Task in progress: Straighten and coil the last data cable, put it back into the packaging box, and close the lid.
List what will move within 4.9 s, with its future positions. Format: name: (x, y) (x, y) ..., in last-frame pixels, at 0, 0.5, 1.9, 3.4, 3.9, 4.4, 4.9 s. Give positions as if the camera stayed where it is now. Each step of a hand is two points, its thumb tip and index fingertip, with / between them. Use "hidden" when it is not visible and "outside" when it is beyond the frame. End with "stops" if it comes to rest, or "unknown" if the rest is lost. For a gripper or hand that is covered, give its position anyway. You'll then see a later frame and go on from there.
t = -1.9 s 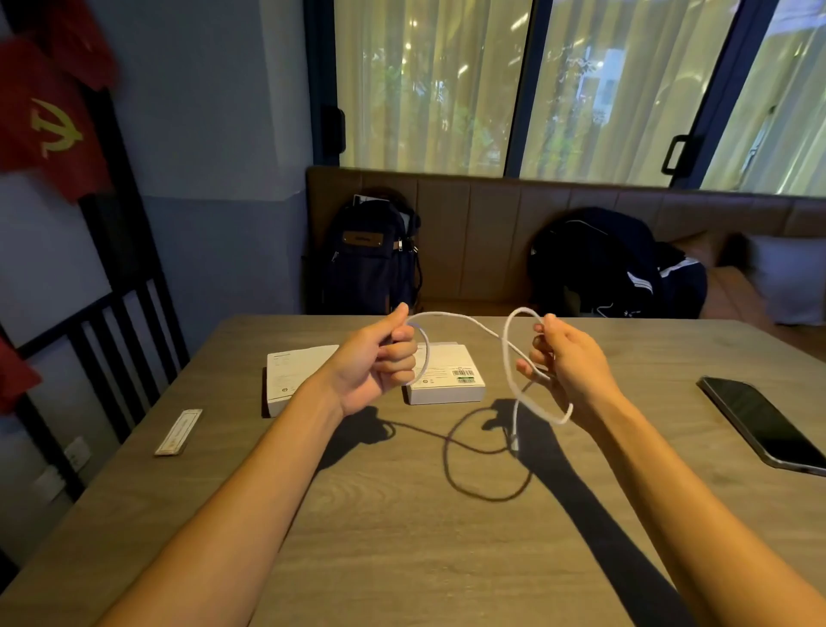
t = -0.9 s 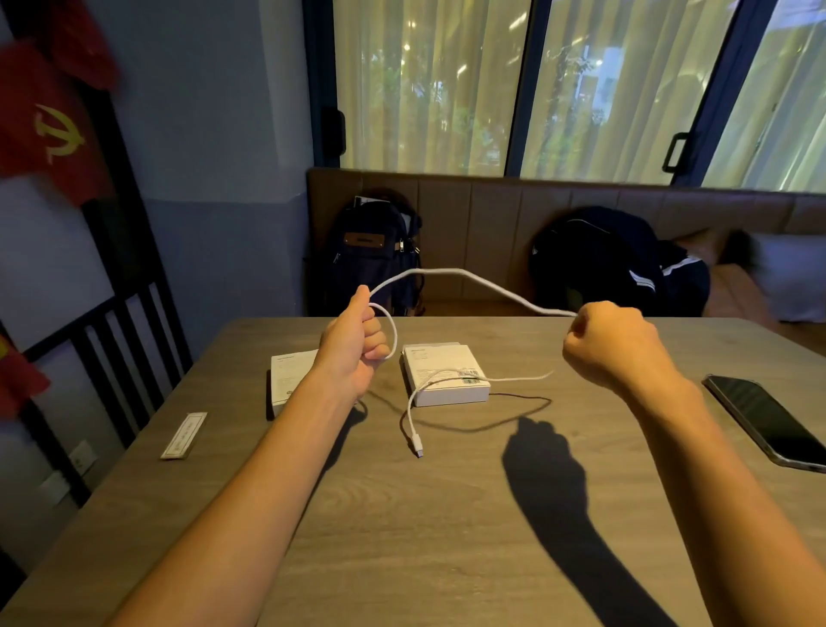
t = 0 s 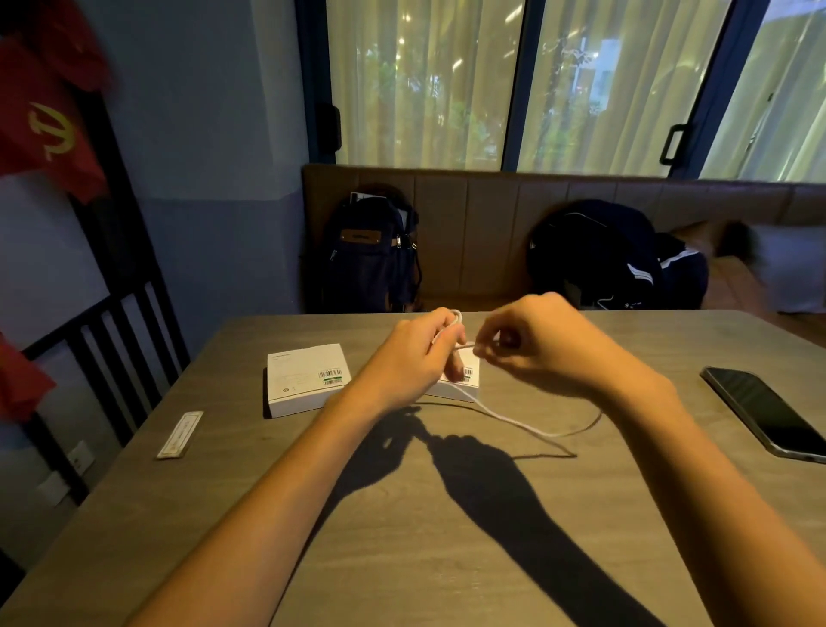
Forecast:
white data cable: (467, 346) (443, 310) (454, 339) (443, 331) (459, 334) (456, 347) (468, 358)
left hand: (456, 323)/(460, 346) (430, 282)/(463, 276) (454, 307)/(487, 347) (439, 296)/(466, 319) (449, 298)/(465, 333) (447, 296)/(461, 327) (467, 304)/(478, 343)
right hand: (472, 348)/(473, 346) (462, 317)/(450, 342) (475, 315)/(483, 316) (448, 339)/(434, 325) (454, 337)/(471, 316) (461, 345)/(452, 326) (472, 357)/(459, 345)

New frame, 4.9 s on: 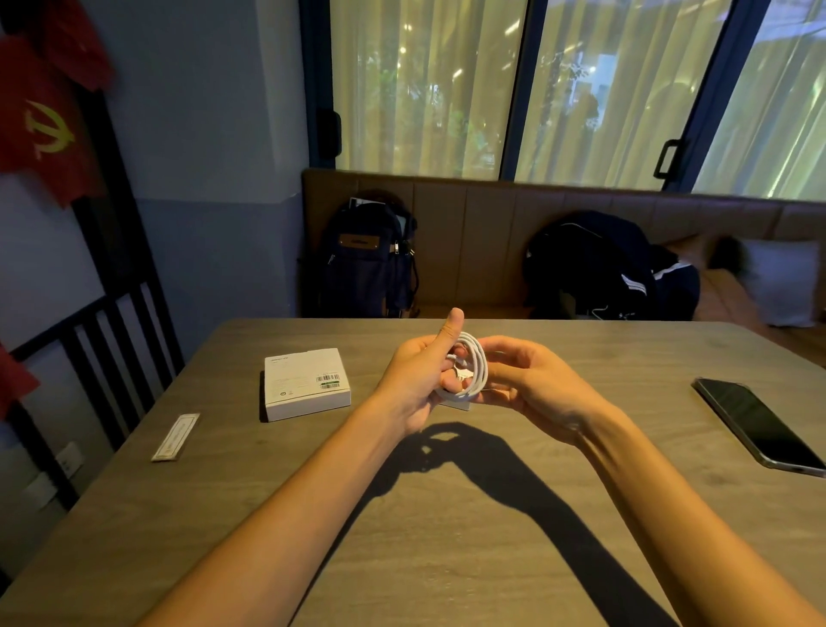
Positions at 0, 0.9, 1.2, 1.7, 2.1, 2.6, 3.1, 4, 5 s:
white data cable: (466, 366) (471, 372) (476, 375) (472, 374) (466, 363) (467, 368) (464, 375) (458, 375) (451, 436)
left hand: (467, 312)/(477, 351) (476, 337)/(475, 354) (474, 350)/(483, 341) (479, 357)/(475, 318) (469, 345)/(467, 329) (472, 353)/(463, 343) (461, 357)/(456, 349) (447, 352)/(460, 350) (464, 344)/(482, 352)
right hand: (471, 365)/(458, 353) (477, 351)/(466, 355) (481, 347)/(474, 345) (482, 348)/(468, 353) (483, 345)/(469, 335) (480, 352)/(474, 341) (478, 365)/(479, 352) (473, 372)/(466, 357) (452, 433)/(431, 419)

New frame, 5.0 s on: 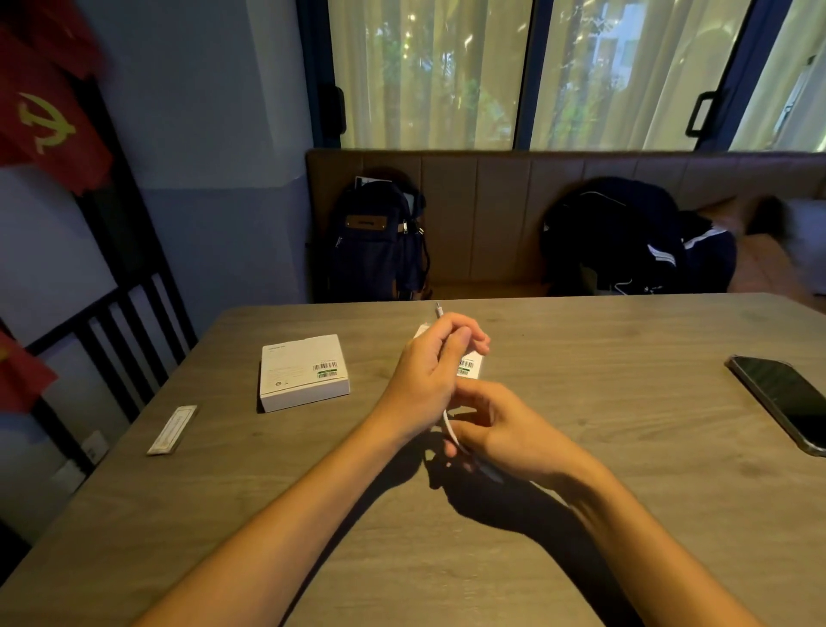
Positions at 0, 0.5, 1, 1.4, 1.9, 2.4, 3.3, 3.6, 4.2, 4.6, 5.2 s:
white data cable: (449, 427) (461, 375) (464, 388) (462, 380) (467, 379) (471, 376) (487, 384) (454, 361) (457, 363) (469, 366) (444, 355)
left hand: (462, 328)/(482, 336) (459, 337)/(470, 345) (469, 340)/(467, 346) (466, 324)/(465, 338) (461, 324)/(470, 348) (471, 343)/(488, 337) (476, 361)/(497, 335) (441, 332)/(459, 318) (441, 336)/(454, 327) (459, 337)/(475, 333) (466, 375)/(467, 331)
right hand: (450, 424)/(427, 409) (492, 357)/(490, 346) (472, 372)/(460, 363) (475, 367)/(472, 360) (457, 397)/(457, 359) (491, 359)/(485, 344) (504, 348)/(483, 360) (484, 379)/(472, 397) (495, 354)/(488, 357) (479, 370)/(478, 359) (494, 356)/(485, 349)

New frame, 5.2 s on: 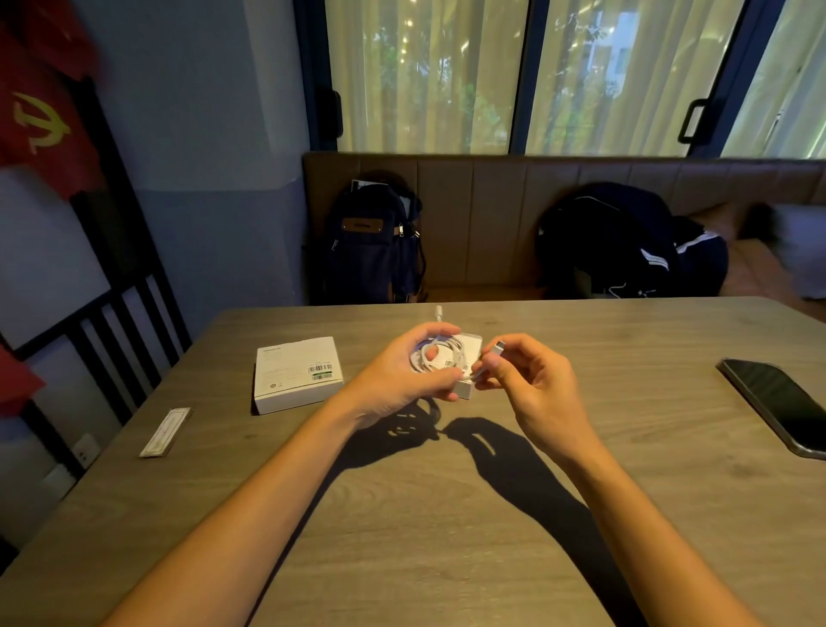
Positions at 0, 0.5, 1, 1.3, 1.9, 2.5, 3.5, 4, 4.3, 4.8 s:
white data cable: (439, 357) (461, 365) (461, 362) (472, 366) (497, 374) (469, 364) (458, 392) (441, 401) (472, 376) (522, 360)
left hand: (461, 377)/(461, 333) (484, 400)/(486, 336) (484, 394)/(483, 311) (491, 397)/(492, 319) (504, 413)/(513, 340) (495, 390)/(482, 333) (466, 357)/(464, 356) (466, 371)/(466, 369) (447, 340)/(439, 335) (484, 389)/(440, 350)
right hand: (488, 358)/(479, 351) (479, 365)/(471, 361) (473, 365)/(466, 356) (478, 367)/(491, 357) (493, 373)/(495, 357) (481, 375)/(487, 344) (469, 388)/(463, 337) (459, 387)/(456, 359) (492, 372)/(492, 347) (539, 367)/(541, 347)

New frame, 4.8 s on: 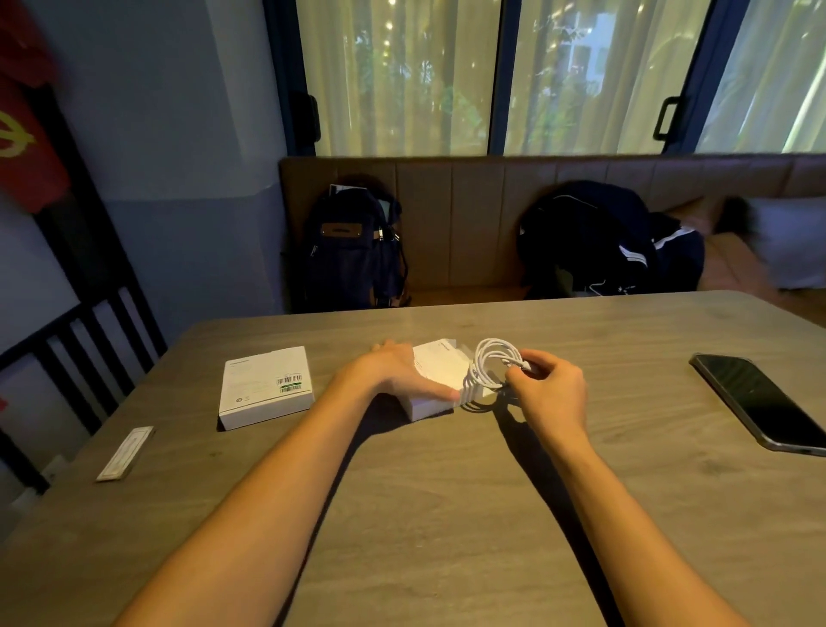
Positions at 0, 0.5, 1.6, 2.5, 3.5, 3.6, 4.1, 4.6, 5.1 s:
white data cable: (494, 363) (494, 332) (449, 344) hidden (435, 353) (435, 352) hidden hidden hidden
white packaging box: (435, 375) (427, 394) (353, 395) (331, 395) (354, 410) (353, 410) (322, 435) (331, 438) (353, 441)
left hand: (456, 395)/(415, 356) (455, 422)/(418, 337) (464, 422)/(403, 352) (463, 407)/(386, 329) (426, 369)/(424, 340) (427, 366)/(426, 340) (407, 348)/(386, 345) (415, 350)/(398, 327) (428, 356)/(415, 337)
right hand: (510, 370)/(513, 350) (517, 330)/(525, 305) (454, 340)/(443, 336) (445, 361)/(437, 345) (458, 372)/(489, 336) (459, 371)/(484, 340) (470, 359)/(468, 326) (460, 358)/(461, 345) (470, 375)/(454, 349)

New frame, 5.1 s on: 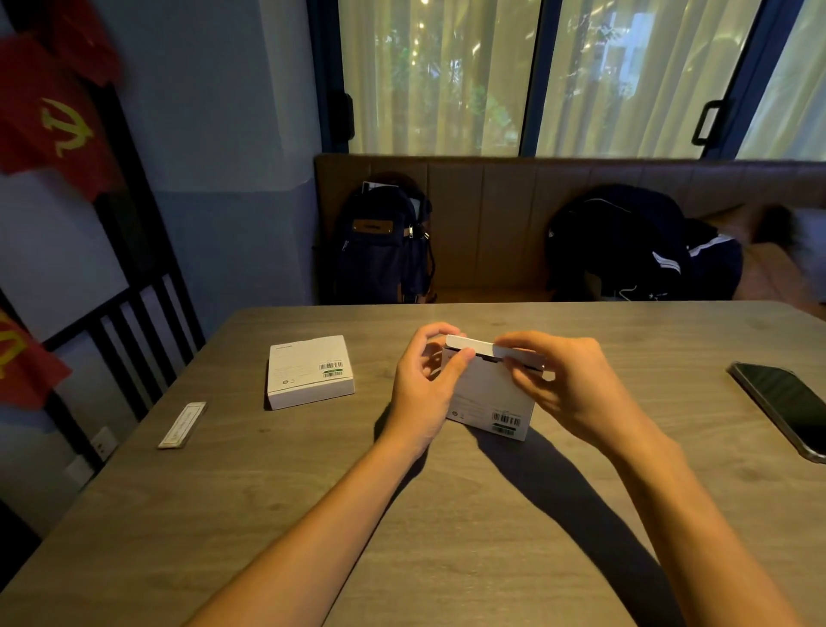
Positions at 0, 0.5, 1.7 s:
white packaging box: (489, 392) (487, 394) (391, 354)
left hand: (471, 348)/(459, 329) (469, 350)/(463, 344) (367, 337)/(341, 311)
right hand: (512, 369)/(496, 343) (506, 363)/(498, 352) (407, 398)/(424, 324)

